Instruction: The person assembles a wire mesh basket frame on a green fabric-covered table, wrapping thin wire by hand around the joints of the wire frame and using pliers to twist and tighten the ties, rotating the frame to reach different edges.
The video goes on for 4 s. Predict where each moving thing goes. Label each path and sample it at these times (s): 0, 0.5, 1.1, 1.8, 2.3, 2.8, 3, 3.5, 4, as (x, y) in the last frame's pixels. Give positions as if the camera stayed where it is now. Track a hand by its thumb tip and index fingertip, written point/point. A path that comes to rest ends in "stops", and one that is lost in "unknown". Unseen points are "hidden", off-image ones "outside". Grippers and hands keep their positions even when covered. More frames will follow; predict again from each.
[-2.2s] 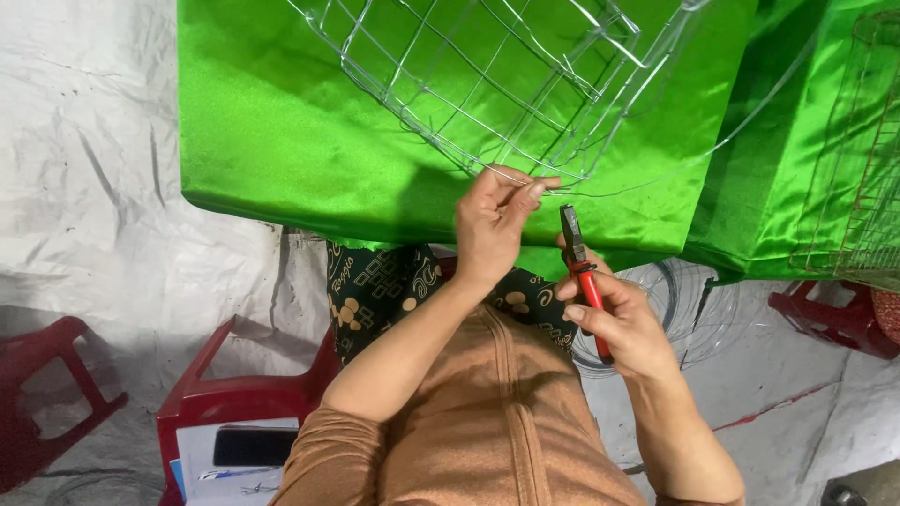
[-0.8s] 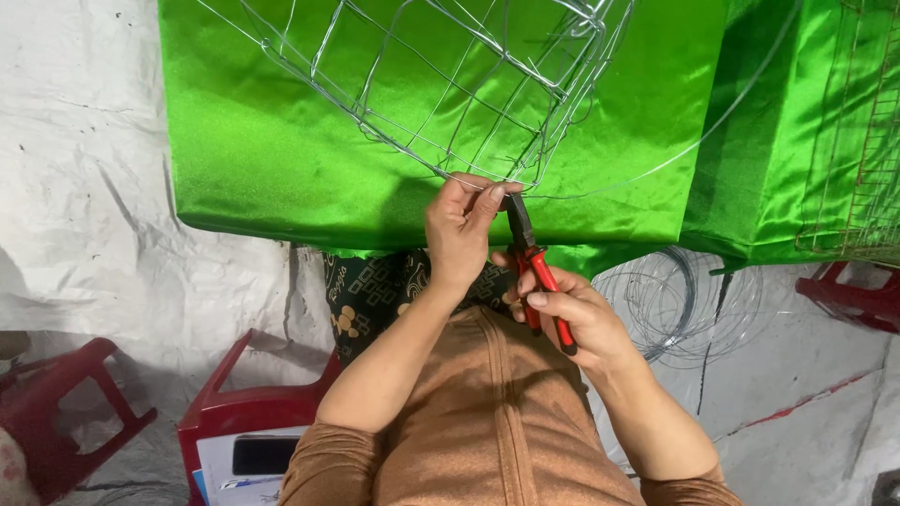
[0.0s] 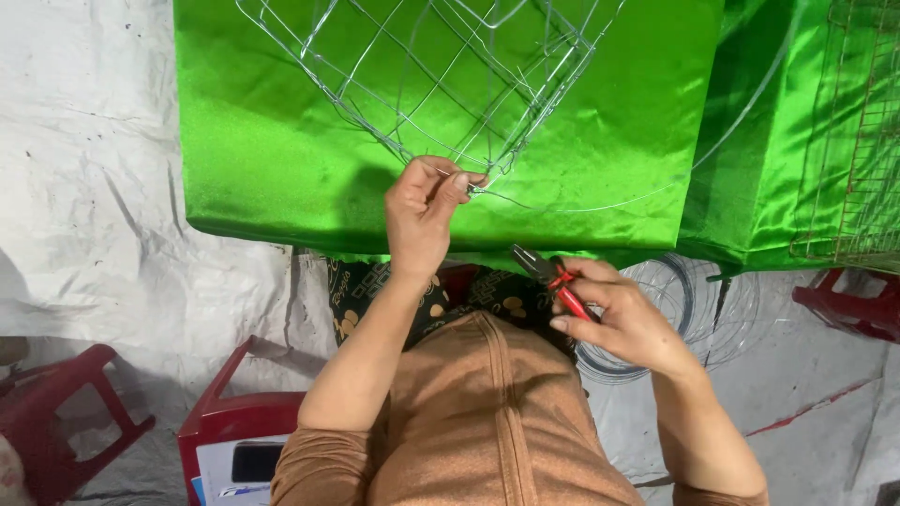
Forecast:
wire mesh basket frame: (436, 70) (427, 58) (428, 46) (471, 50) (468, 39) (458, 34) (454, 32) (451, 22) (453, 21)
red and black pliers: (557, 285) (603, 169) (611, 182) stops
long thin wire strand: (682, 177) (580, 216) (466, 196) (657, 132) (700, 154) (660, 131) (653, 129) (663, 137) (686, 142)
left hand: (466, 174)/(463, 174) (437, 175)/(387, 133) (431, 177)/(434, 153) (455, 200)/(447, 202) (449, 186)/(441, 193) (444, 184)/(418, 194) (441, 178)/(417, 193) (458, 185)/(422, 192) (449, 184)/(413, 169)
right hand: (552, 324)/(558, 314) (598, 201)/(615, 184) (486, 209)/(477, 198) (495, 197)/(500, 205) (509, 188)/(505, 183) (498, 179)/(490, 181) (501, 173)/(494, 184) (513, 179)/(498, 179) (537, 198)/(530, 196)

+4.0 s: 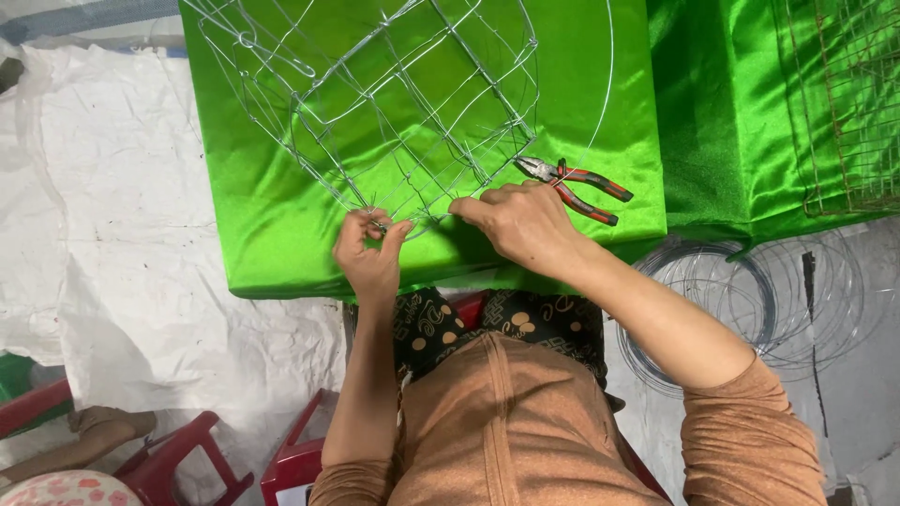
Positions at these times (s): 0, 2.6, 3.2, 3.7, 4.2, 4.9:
wire mesh basket frame: (373, 96) (379, 84) (388, 87) (407, 86) (408, 85) (401, 89)
long thin wire strand: (595, 135) (615, 147) (639, 192) (605, 333) (551, 320) (580, 296)
left hand: (405, 220)/(372, 215) (440, 256)/(431, 258) (430, 259)/(421, 253) (407, 256)/(403, 251) (386, 243)/(374, 225) (376, 248)/(372, 237)

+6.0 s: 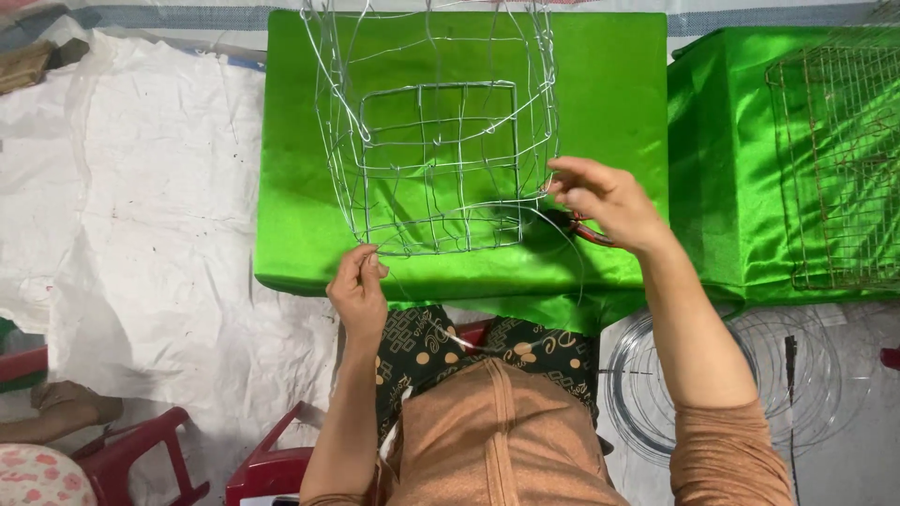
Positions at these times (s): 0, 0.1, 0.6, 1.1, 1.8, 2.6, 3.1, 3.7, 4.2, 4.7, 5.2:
wire mesh basket frame: (436, 134) (438, 131) (450, 116) (456, 118) (408, 134) (397, 123) (402, 127) (404, 127) (404, 126) (403, 119) (403, 116)
long thin wire strand: (577, 302) (568, 313) (549, 309) (506, 312) (452, 273) (448, 257) (433, 258) (437, 249) (460, 249) (461, 244) (444, 236)
left hand: (371, 256)/(379, 245) (376, 253)/(383, 241) (361, 332)/(369, 314) (369, 344)/(378, 326) (293, 437)/(301, 430) (414, 260)/(404, 247) (424, 257)/(425, 245) (432, 255)/(436, 232) (440, 253)/(442, 240) (441, 248)/(443, 219) (444, 249)/(444, 223)
right hand: (564, 194)/(549, 166) (549, 202)/(547, 158) (559, 92)/(560, 80) (580, 284)/(598, 253) (516, 240)/(499, 259) (527, 209)/(509, 210) (475, 259)/(463, 239) (457, 242)/(452, 236) (565, 192)/(579, 163) (486, 258)/(493, 254) (471, 237)/(459, 238)

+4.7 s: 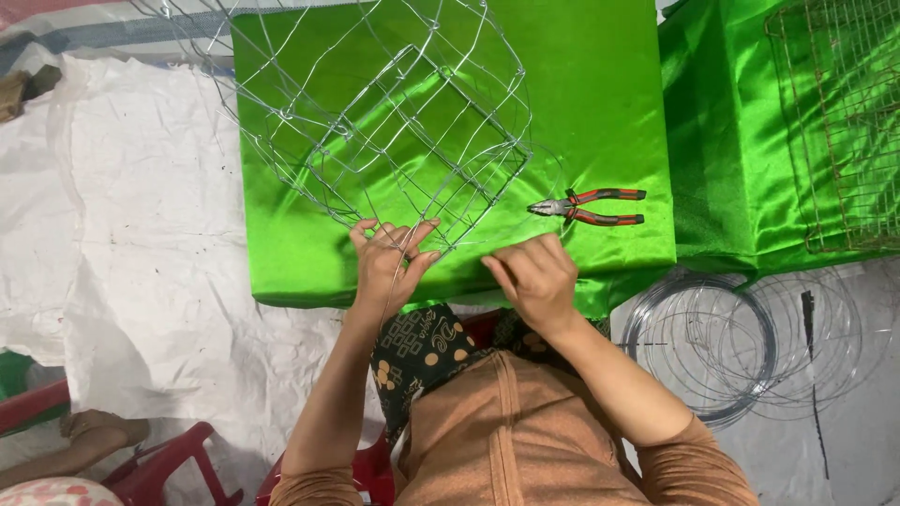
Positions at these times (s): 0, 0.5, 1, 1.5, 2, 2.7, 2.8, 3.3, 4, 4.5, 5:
wire mesh basket frame: (382, 119) (382, 117) (390, 113) (392, 114) (395, 104) (396, 98) (397, 96) (408, 98) (409, 106) (413, 106) (422, 106)
long thin wire strand: (457, 246) (439, 240) (439, 244) (404, 276) (416, 247) (473, 219) (483, 221) (454, 227) (409, 232) (408, 237) (400, 244)
left hand: (437, 252)/(435, 222) (440, 253)/(437, 227) (437, 244)/(433, 243) (444, 239)/(439, 240) (438, 242)/(434, 238) (451, 227)/(449, 223) (450, 225)/(449, 221) (447, 224)/(442, 211) (449, 221)/(444, 209) (442, 218)/(437, 211) (442, 217)/(440, 203)
right hand: (484, 257)/(492, 252) (467, 237)/(454, 240) (458, 236)/(462, 238) (443, 311)/(435, 308) (409, 268)/(423, 267) (591, 139)/(592, 117) (567, 138)/(551, 139) (476, 181)/(476, 201) (528, 194)/(528, 166) (484, 191)/(456, 191) (510, 233)/(542, 194)

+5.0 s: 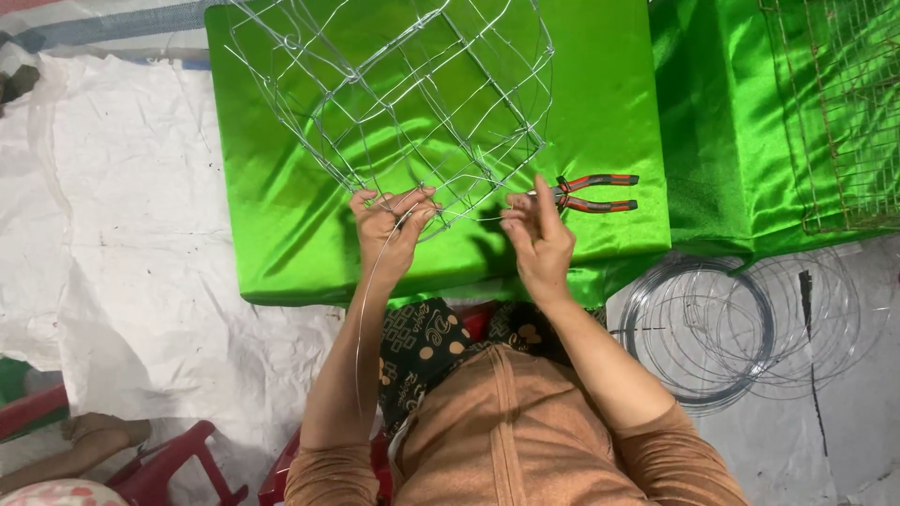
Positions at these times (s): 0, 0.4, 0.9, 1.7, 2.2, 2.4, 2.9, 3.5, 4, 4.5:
wire mesh basket frame: (408, 96) (408, 96) (409, 97) (420, 102) (417, 98) (422, 103) (426, 103) (429, 92) (446, 92) (447, 96)
long thin wire strand: (390, 239) (382, 247) (378, 253) (359, 255) (375, 260) (369, 259) (362, 266) (386, 261) (409, 348) (427, 393)
left hand: (432, 210)/(428, 195) (436, 210)/(428, 184) (440, 211)/(440, 207) (434, 218)/(432, 213) (432, 223)/(431, 216) (429, 228)/(429, 221) (432, 214)/(433, 210) (440, 195)/(436, 191) (463, 187)/(461, 185) (461, 194)/(459, 190)
right hand: (502, 224)/(533, 183) (496, 210)/(485, 199) (478, 214)/(459, 208) (465, 203)/(451, 210) (497, 186)/(481, 202) (485, 188)/(472, 206) (461, 248)/(454, 238) (352, 274)/(337, 276) (461, 408)/(480, 414) (549, 418)/(464, 335)

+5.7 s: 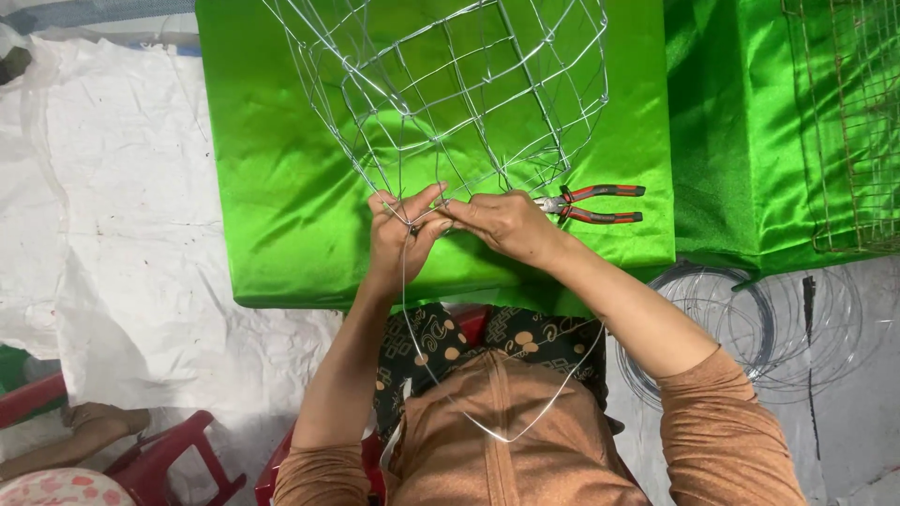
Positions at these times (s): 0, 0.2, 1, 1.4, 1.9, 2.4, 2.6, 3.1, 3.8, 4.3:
long thin wire strand: (471, 419) (465, 428) (414, 343) (448, 296) (452, 319) (629, 349) (651, 283) (722, 154) (691, 153) (685, 183)
left hand: (452, 218)/(442, 184) (451, 223)/(445, 194) (457, 216)/(444, 175) (467, 223)/(456, 192) (458, 213)/(459, 208) (454, 215)/(458, 212) (455, 215)/(462, 210) (453, 223)/(459, 220) (472, 230)/(463, 228) (472, 226)/(461, 229)
right hand: (459, 220)/(435, 201) (456, 224)/(432, 205) (387, 308)/(373, 299) (433, 310)/(414, 298) (454, 327)/(448, 296) (541, 299)/(511, 269) (569, 258)/(547, 251) (585, 158)/(598, 166) (482, 238)/(511, 235) (489, 216)/(518, 221)

